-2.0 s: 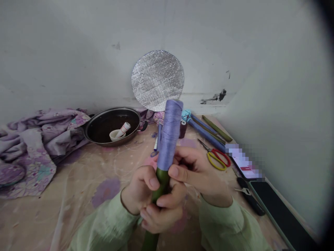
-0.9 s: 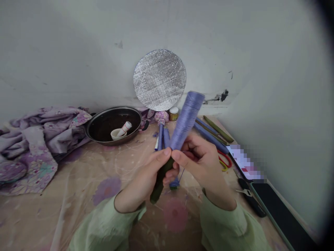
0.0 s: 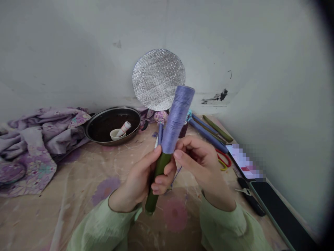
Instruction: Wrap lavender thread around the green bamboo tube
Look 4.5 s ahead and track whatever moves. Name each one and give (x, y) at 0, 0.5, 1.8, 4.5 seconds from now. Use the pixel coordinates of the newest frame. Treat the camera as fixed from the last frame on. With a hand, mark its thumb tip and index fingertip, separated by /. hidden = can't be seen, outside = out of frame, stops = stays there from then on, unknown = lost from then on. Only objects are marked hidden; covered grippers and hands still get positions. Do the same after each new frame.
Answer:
green bamboo tube half wrapped in lavender thread: (169, 148) (168, 150) (167, 158) hidden
left hand: (167, 145)/(165, 174) (164, 152)/(163, 177) (164, 151)/(155, 184) unknown
right hand: (170, 151)/(176, 157) (169, 152)/(175, 157) (170, 153)/(159, 156) (178, 165)/(173, 146)

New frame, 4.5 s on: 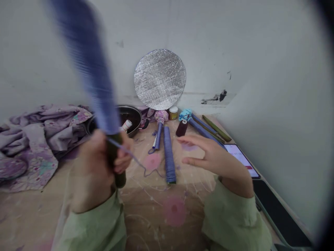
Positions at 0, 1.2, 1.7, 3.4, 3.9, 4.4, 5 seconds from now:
green bamboo tube half wrapped in lavender thread: hidden (168, 139) (168, 141) (172, 179) (176, 183) (190, 146) (186, 126)
right hand: (179, 161)/(175, 143) (173, 144)/(175, 150) (169, 149)/(173, 153) (174, 192)/(155, 188) (176, 185)/(163, 169) (188, 147)/(180, 152) (183, 136)/(180, 137)

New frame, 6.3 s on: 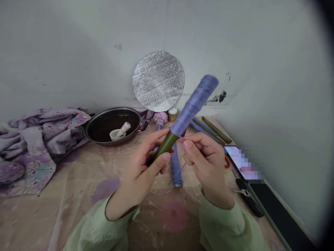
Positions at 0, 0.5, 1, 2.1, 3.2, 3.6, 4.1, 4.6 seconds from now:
green bamboo tube half wrapped in lavender thread: (177, 130) (179, 136) (179, 139) (173, 142) (183, 134) (174, 136) (174, 140) (176, 144)
left hand: (169, 154)/(170, 131) (168, 156)/(174, 133) (165, 154)/(177, 137) (167, 146)/(176, 159) (172, 159)/(171, 135) (169, 155)/(170, 135) (168, 150)/(175, 149) (168, 149)/(178, 156)
right hand: (182, 140)/(180, 144) (185, 141)/(187, 145) (186, 140)/(188, 147) (174, 146)/(164, 143) (175, 144)/(172, 140) (178, 148)/(182, 154) (179, 145)/(181, 151) (175, 152)/(169, 144)

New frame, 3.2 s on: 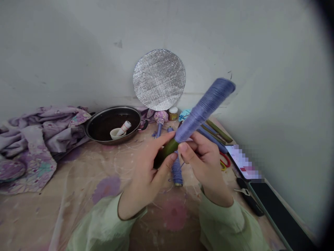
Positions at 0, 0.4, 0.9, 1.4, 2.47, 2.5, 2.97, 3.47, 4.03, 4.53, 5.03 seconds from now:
green bamboo tube half wrapped in lavender thread: (185, 132) (176, 135) (176, 139) (177, 143) (173, 142) (173, 142) (169, 146) (170, 158) (177, 140) (171, 142) (170, 145)
left hand: (174, 158)/(173, 134) (170, 154)/(172, 134) (170, 149)/(177, 148) (170, 147)/(179, 155) (168, 142)/(172, 164) (168, 141)/(172, 164) (166, 141)/(164, 170) (167, 149)/(166, 191) (169, 146)/(172, 166) (169, 140)/(168, 168) (170, 148)/(168, 171)
right hand: (176, 143)/(174, 139) (180, 147)/(184, 153) (181, 143)/(183, 150) (177, 150)/(170, 143) (170, 154)/(165, 143) (170, 154)/(165, 143) (173, 150)/(175, 155) unknown

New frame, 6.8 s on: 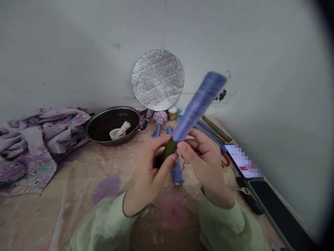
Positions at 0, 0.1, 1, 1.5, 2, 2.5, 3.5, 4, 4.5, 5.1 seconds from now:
green bamboo tube half wrapped in lavender thread: (181, 132) (180, 133) (178, 131) (177, 139) (179, 141) (184, 131) (180, 143) (179, 135) (179, 136) (178, 140)
left hand: (173, 157)/(170, 138) (175, 157)/(170, 138) (172, 154)/(170, 140) (170, 153)/(171, 140) (166, 153)/(172, 141) (175, 158)/(173, 137) (173, 152)/(180, 139) (179, 162)/(172, 129) (176, 160)/(177, 132) (176, 161)/(175, 133)
right hand: (174, 143)/(176, 135) (174, 144)/(175, 134) (179, 141)/(182, 147) (181, 142)/(183, 149) (183, 145)/(180, 137) (175, 139)/(175, 137) (182, 142)/(177, 127) (173, 139)/(173, 143) (172, 143)/(172, 143) (174, 146)/(174, 138)

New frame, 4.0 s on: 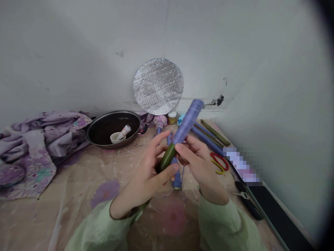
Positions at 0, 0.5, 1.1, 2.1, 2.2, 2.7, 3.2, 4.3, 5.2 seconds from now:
green bamboo tube half wrapped in lavender thread: (178, 139) (179, 140) (177, 144) (180, 147) (179, 144) (177, 146) (169, 141) (164, 146) (163, 153)
left hand: (178, 164)/(172, 133) (176, 163)/(176, 136) (176, 163)/(174, 137) (176, 163)/(181, 162) (178, 162)/(178, 157) (170, 149)/(167, 167) (164, 144)/(164, 162) (163, 139)/(167, 160) (161, 140)/(158, 175)
right hand: (173, 143)/(173, 147) (172, 146)/(171, 147) (174, 149)/(174, 142) (174, 156)/(174, 157) (172, 153)/(173, 153) (160, 164)/(164, 156) (165, 153)/(172, 152) (167, 153)/(171, 156) (163, 157)/(157, 150)

